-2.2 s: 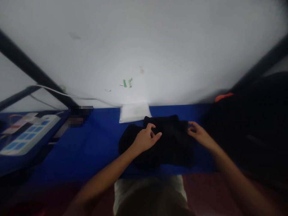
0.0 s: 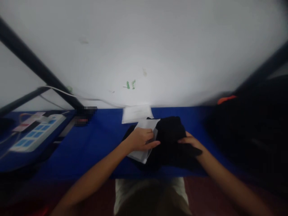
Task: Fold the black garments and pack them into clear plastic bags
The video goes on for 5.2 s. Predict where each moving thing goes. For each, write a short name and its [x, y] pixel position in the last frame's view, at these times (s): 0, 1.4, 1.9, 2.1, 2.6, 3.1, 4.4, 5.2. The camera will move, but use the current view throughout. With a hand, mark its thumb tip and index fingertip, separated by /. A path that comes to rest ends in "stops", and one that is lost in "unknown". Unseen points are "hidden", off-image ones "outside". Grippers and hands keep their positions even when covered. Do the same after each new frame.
black garment: [171, 131] [162, 139] [159, 136] [158, 131] [157, 137] [151, 143] hidden hidden
frosted plastic bag with logo: [144, 138] [144, 130] [143, 132] [144, 133] [147, 136] [149, 140] [147, 139] [160, 111]
left hand: [159, 142]/[148, 143] [153, 156]/[149, 151] [152, 150]/[153, 151] [156, 150]/[156, 151] [162, 153]/[162, 154] [163, 162]/[159, 166] [145, 154]/[150, 153] [148, 156]/[148, 153]
right hand: [177, 141]/[173, 131] [161, 132]/[161, 127] [155, 136]/[157, 124] [153, 136]/[157, 121] [154, 135]/[155, 130] [151, 141]/[150, 140] [168, 133]/[166, 134] [166, 114]/[164, 114]

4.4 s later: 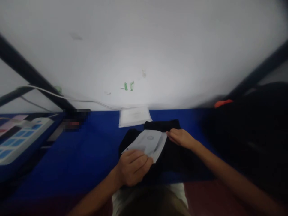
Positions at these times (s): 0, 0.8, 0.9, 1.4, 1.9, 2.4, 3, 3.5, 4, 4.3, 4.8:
black garment: hidden [158, 151] [158, 151] [158, 151] [161, 149] [163, 149] [161, 136] [163, 136] [163, 149] [156, 149] [161, 149]
frosted plastic bag with logo: [148, 145] [159, 114] [161, 113] [164, 114] stops
left hand: [148, 164]/[153, 162] [149, 164]/[150, 160] [148, 171]/[147, 165] [136, 176]/[140, 171] [141, 177]/[139, 168] [139, 163]/[139, 164] [145, 130]/[144, 126] [149, 126]/[150, 125] [148, 156]/[151, 155] [127, 147]/[122, 139] [144, 145]/[145, 136]
right hand: [168, 137]/[166, 138] [166, 117]/[163, 117] [165, 115]/[162, 115] [162, 136]/[160, 127] [190, 166]/[184, 164] [193, 161]/[190, 162] [179, 128]/[177, 123] [182, 125]/[178, 122] [191, 151]/[187, 151] [186, 147]/[184, 146] [161, 149]/[155, 133]

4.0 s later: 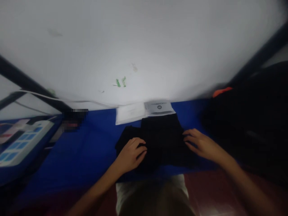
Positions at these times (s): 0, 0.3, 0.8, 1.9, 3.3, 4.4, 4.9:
black garment: [158, 143] [151, 143] [152, 144] [175, 130] [164, 128] [160, 137] [158, 136]
frosted plastic bag with logo: [130, 113] [130, 113] [130, 113] [130, 113] [132, 128] [149, 123] [148, 127]
left hand: [144, 151]/[147, 150] [124, 143]/[119, 137] [137, 140]/[137, 132] [172, 137]/[170, 122] [142, 133]/[134, 136] [148, 147]/[146, 148] [153, 151]/[157, 149]
right hand: [188, 144]/[184, 143] [182, 139]/[180, 139] [155, 143]/[148, 128] [176, 137]/[169, 117] [169, 134]/[165, 124] [158, 130]/[158, 125] [156, 129]/[156, 124]

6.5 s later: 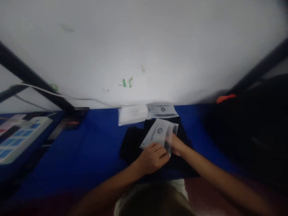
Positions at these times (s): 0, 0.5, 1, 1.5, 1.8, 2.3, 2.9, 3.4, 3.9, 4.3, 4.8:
black garment: hidden hidden hidden hidden hidden [161, 145] [161, 145] [160, 150] [162, 142] [159, 134] [163, 134]
frosted plastic bag with logo: [159, 136] [156, 137] [156, 134] [156, 137] [155, 140] [163, 109] stops
left hand: [168, 155]/[166, 157] [167, 155]/[165, 157] [160, 151]/[164, 152] [155, 153]/[160, 153] [159, 158]/[164, 158] [160, 147]/[161, 137] [159, 162]/[158, 147] [134, 172]/[137, 171] [135, 148]/[132, 150] [136, 134]/[136, 130] [146, 124]/[146, 123]
right hand: [158, 133]/[157, 129] [159, 137]/[156, 137] [171, 156]/[163, 150] [178, 134]/[178, 136] [167, 142]/[161, 139] [165, 113]/[164, 109] [155, 120]/[154, 109] [186, 175]/[181, 161] [192, 148]/[189, 151] [176, 125]/[177, 117] [183, 121]/[180, 120]

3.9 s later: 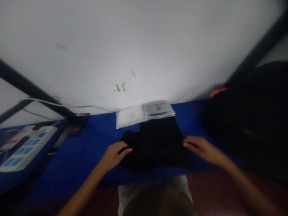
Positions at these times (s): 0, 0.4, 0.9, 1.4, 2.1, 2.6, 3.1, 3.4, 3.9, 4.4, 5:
black garment: [157, 141] [155, 134] [158, 133] [156, 146] [155, 148] [167, 140] [169, 131] [158, 131] [162, 134] [162, 132] [159, 137]
frosted plastic bag with logo: [130, 116] [130, 116] [130, 116] [130, 116] [130, 116] [130, 116] [130, 116] [130, 115] [130, 116] [135, 135] [138, 137]
left hand: [131, 148]/[128, 150] [133, 135]/[132, 131] [142, 125]/[142, 124] [134, 150]/[137, 145] [146, 146]/[146, 140] [161, 138]/[155, 129] [168, 136]/[164, 121] [141, 120]/[141, 118] [124, 123]/[128, 119] [145, 143]/[135, 146] [156, 149]/[142, 146]
right hand: [185, 144]/[184, 148] [171, 124]/[172, 115] [177, 119]/[175, 118] [183, 148]/[182, 147] [149, 145]/[141, 136] [192, 142]/[186, 138] [176, 145]/[164, 134] [165, 139]/[158, 128] [169, 141]/[164, 132] [169, 139]/[165, 130] [163, 148]/[159, 139]

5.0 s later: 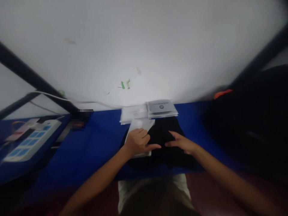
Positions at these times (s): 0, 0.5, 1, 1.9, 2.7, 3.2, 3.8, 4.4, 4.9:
black garment: [162, 136] [158, 137] [152, 134] [152, 130] [148, 140] [149, 138] [149, 132] hidden hidden
frosted plastic bag with logo: [140, 135] [143, 130] [141, 126] [140, 134] [142, 140] [140, 140] [139, 135] [141, 138] [145, 140]
left hand: [159, 147]/[145, 144] [153, 153]/[146, 152] [143, 148]/[143, 146] [155, 149]/[155, 148] [154, 156]/[153, 158] [150, 157]/[151, 157] [142, 149]/[147, 146] [146, 150]/[151, 149] [152, 153]/[157, 153]
right hand: [165, 146]/[162, 137] [158, 136]/[155, 129] [152, 138]/[155, 120] [146, 135]/[149, 122] [145, 137]/[144, 144] [144, 146]/[145, 146] [152, 149]/[148, 150] [158, 131]/[158, 132] [154, 139]/[146, 132]

